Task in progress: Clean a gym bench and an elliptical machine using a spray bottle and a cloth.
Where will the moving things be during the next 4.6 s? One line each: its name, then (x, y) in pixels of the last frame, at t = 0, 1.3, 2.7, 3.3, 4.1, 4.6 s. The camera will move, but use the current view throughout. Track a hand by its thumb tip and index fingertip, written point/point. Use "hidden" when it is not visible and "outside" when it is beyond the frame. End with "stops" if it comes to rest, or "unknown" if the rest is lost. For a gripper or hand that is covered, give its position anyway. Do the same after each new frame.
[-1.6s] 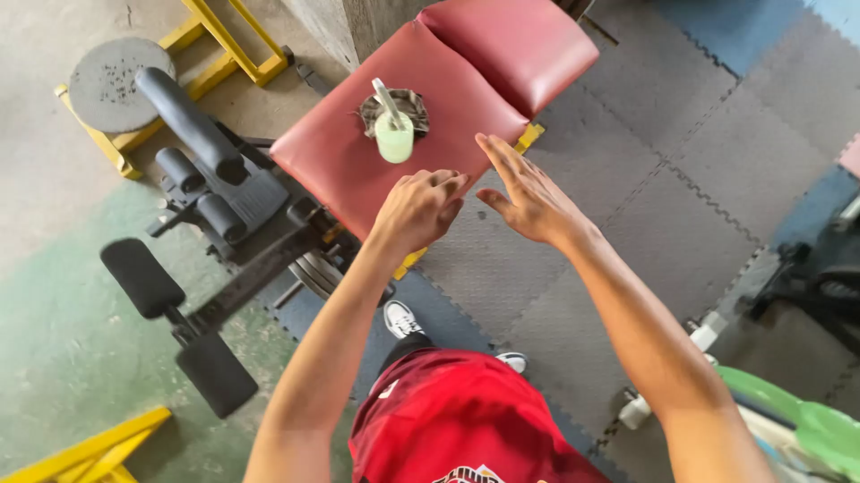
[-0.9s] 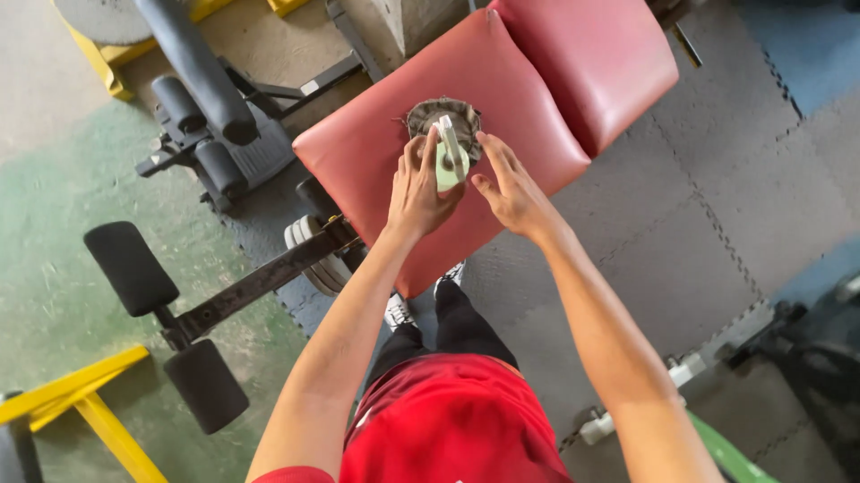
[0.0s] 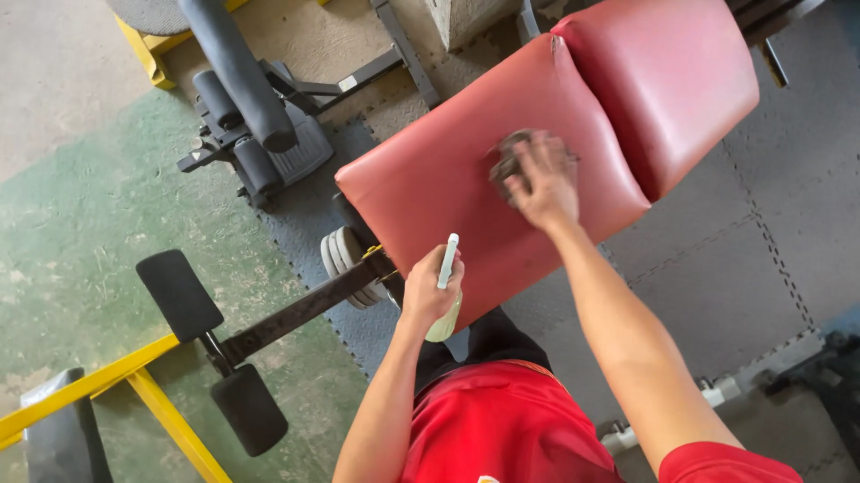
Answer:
pale green spray bottle: (445, 288) (370, 257) (389, 262) (479, 197) (525, 158) (525, 154)
gray-brown cloth: (524, 161) (407, 179) (432, 207) (523, 181) (510, 55) (593, 26)
left hand: (459, 259)/(455, 255) (394, 247)/(393, 227) (411, 251)/(410, 229) (490, 196)/(494, 168) (524, 158)/(515, 134) (525, 154)/(515, 132)
right hand: (509, 178)/(520, 140) (415, 209)/(402, 185) (433, 228)/(429, 197) (500, 213)/(503, 179) (482, 87)/(479, 68) (582, 46)/(588, 11)

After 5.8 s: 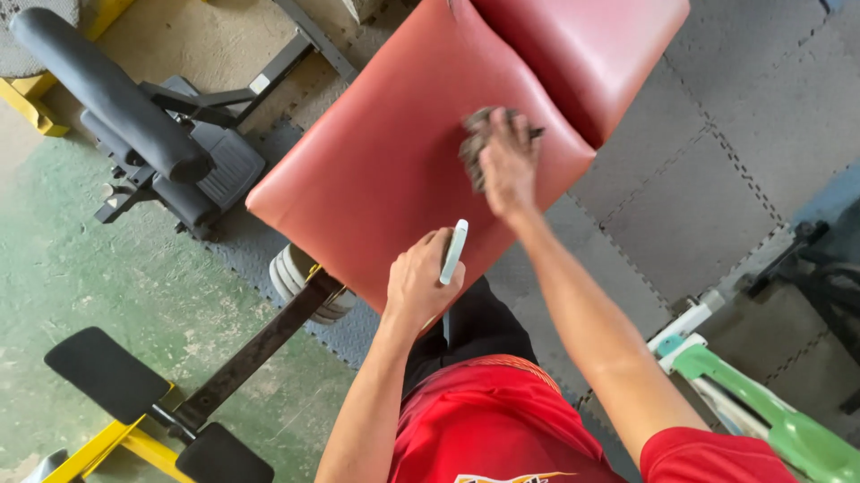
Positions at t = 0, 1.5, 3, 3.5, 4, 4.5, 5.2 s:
pale green spray bottle: (450, 266) (472, 253) (571, 45) (586, 13) (591, 16) (652, 24) (655, 42)
gray-brown cloth: (489, 144) (516, 157) outside outside (560, 0) outside (643, 19)
left hand: (456, 262)/(454, 237) (482, 241)/(473, 226) (577, 23)/(564, 15) outside outside (660, 14)/(644, 12) (659, 37)/(646, 33)
right hand: (484, 150)/(485, 117) (530, 163)/(523, 142) (543, 11)/outside outside (558, 41)/outside outside (650, 10)/(651, 1)

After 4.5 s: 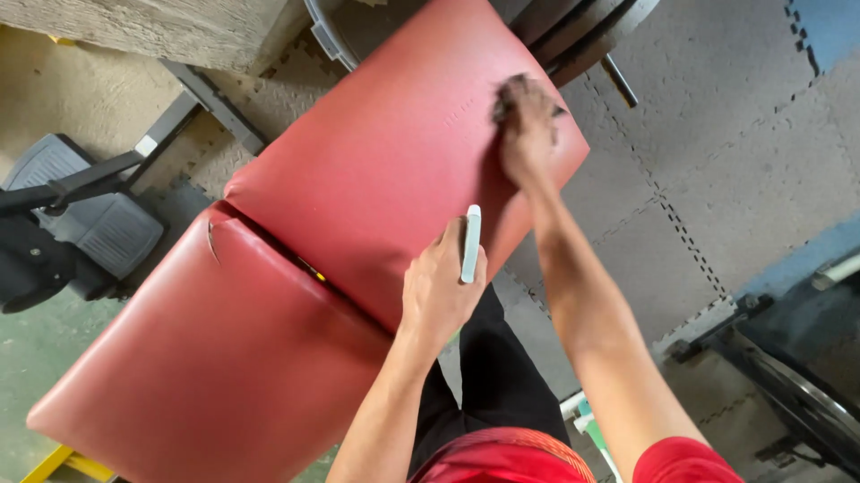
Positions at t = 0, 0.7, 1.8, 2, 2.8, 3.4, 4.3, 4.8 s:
pale green spray bottle: (469, 255) (485, 260) (437, 295) (429, 296) (421, 273) (431, 259) (455, 180) (466, 173)
gray-brown cloth: (517, 103) (544, 146) (425, 246) (451, 181) (433, 218) (474, 167) outside (538, 120)
left hand: (477, 248)/(465, 235) (490, 256)/(478, 246) (450, 271)/(435, 246) (449, 279)/(436, 263) (433, 247)/(426, 223) (442, 226)/(437, 213) (457, 147)/(441, 123) (467, 143)/(457, 127)
right hand: (515, 113)/(499, 86) (549, 141)/(556, 124) (415, 294)/(419, 248) (458, 197)/(435, 180) (414, 257)/(405, 216) (473, 192)/(460, 159) outside (542, 123)/(547, 100)

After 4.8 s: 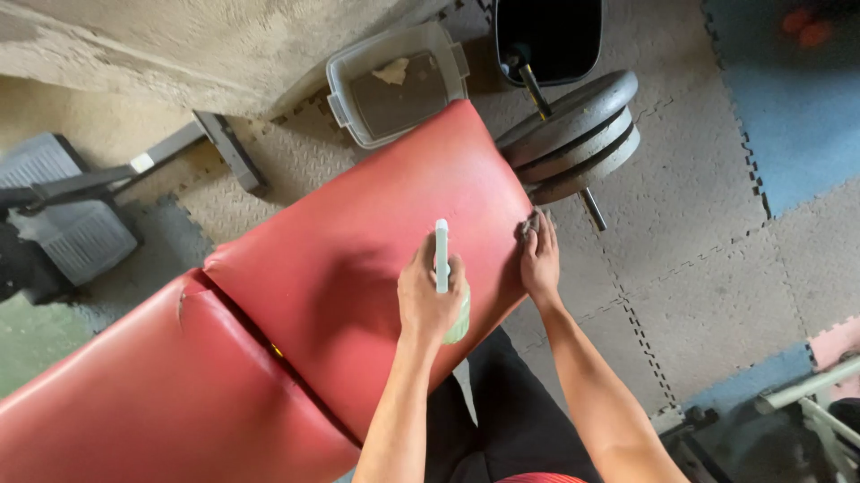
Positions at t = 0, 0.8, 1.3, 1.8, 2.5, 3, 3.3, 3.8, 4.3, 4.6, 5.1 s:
pale green spray bottle: (449, 279) (517, 463) outside outside outside hidden hidden hidden hidden hidden hidden
gray-brown cloth: (531, 228) (530, 288) (817, 325) outside outside outside outside hidden hidden hidden hidden
left hand: (452, 255)/(447, 237) (542, 430)/(534, 366) outside outside outside unknown
right hand: (533, 232)/(541, 212) (539, 298)/(530, 266) (839, 325)/(830, 282) outside outside outside outside unknown

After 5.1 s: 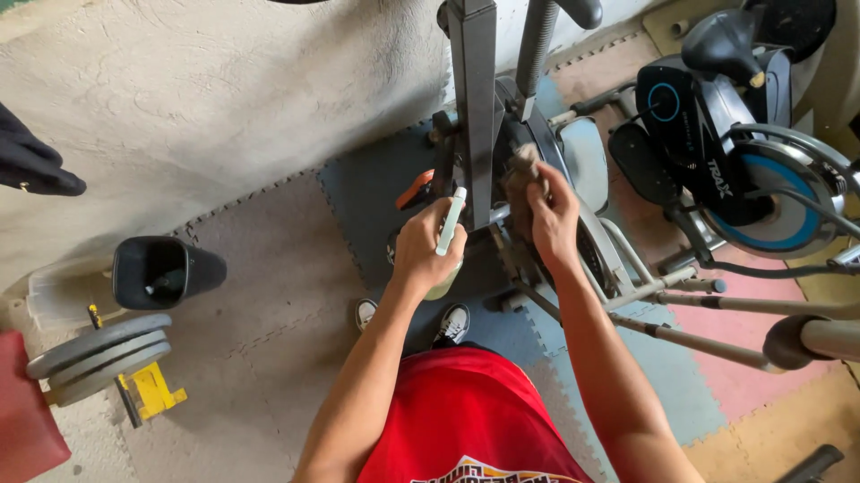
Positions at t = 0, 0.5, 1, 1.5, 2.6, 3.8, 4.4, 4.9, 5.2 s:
pale green spray bottle: (447, 240) (446, 212) (445, 228) (445, 231) (446, 239) (412, 243) (309, 199) (225, 198) (225, 180)
gray-brown cloth: (523, 185) (481, 41) (496, 178) (486, 69) (493, 98) (487, 165) (408, 45) outside outside
left hand: (455, 221)/(459, 206) (452, 193)/(455, 172) (453, 213)/(457, 195) (454, 215)/(453, 208) (455, 222)/(456, 205) (422, 228)/(426, 209) (320, 180)/(323, 139) (238, 176)/(234, 134) (240, 158)/(242, 120)
right hand: (532, 186)/(533, 165) (472, 88)/(462, 49) (484, 204)/(479, 178) (494, 86)/(508, 46) (480, 131)/(481, 97) (490, 191)/(475, 173) (423, 49)/outside outside outside

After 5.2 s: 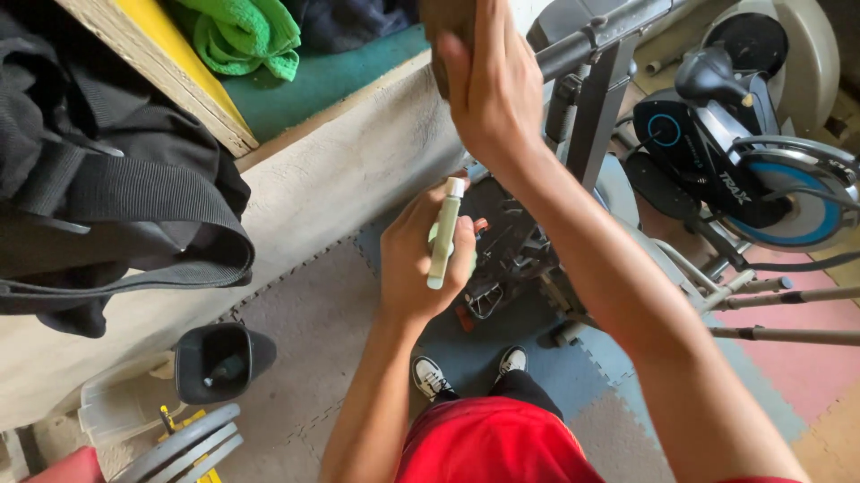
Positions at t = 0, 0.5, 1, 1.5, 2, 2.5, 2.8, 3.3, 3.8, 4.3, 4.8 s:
pale green spray bottle: (445, 237) (435, 177) (451, 100) (440, 82) (544, 76) (632, 75) (644, 63) (640, 43) (634, 57) (629, 73) (583, 203)
gray-brown cloth: (446, 38) (462, 25) outside outside outside outside outside outside outside (681, 24) (660, 87)
left hand: (460, 215)/(460, 181) (447, 153)/(446, 112) (464, 80)/(457, 57) (455, 59)/(445, 37) (560, 52)/(549, 32) (646, 56)/(639, 32) (660, 40)/(651, 22) outside (661, 3)/outside (646, 36)/(643, 13) (589, 179)/(583, 159)
right hand: (453, 43)/outside (433, 76)/(409, 46) (444, 9)/outside (413, 17)/outside outside outside (635, 4)/outside outside outside outside (663, 95)/(692, 44)

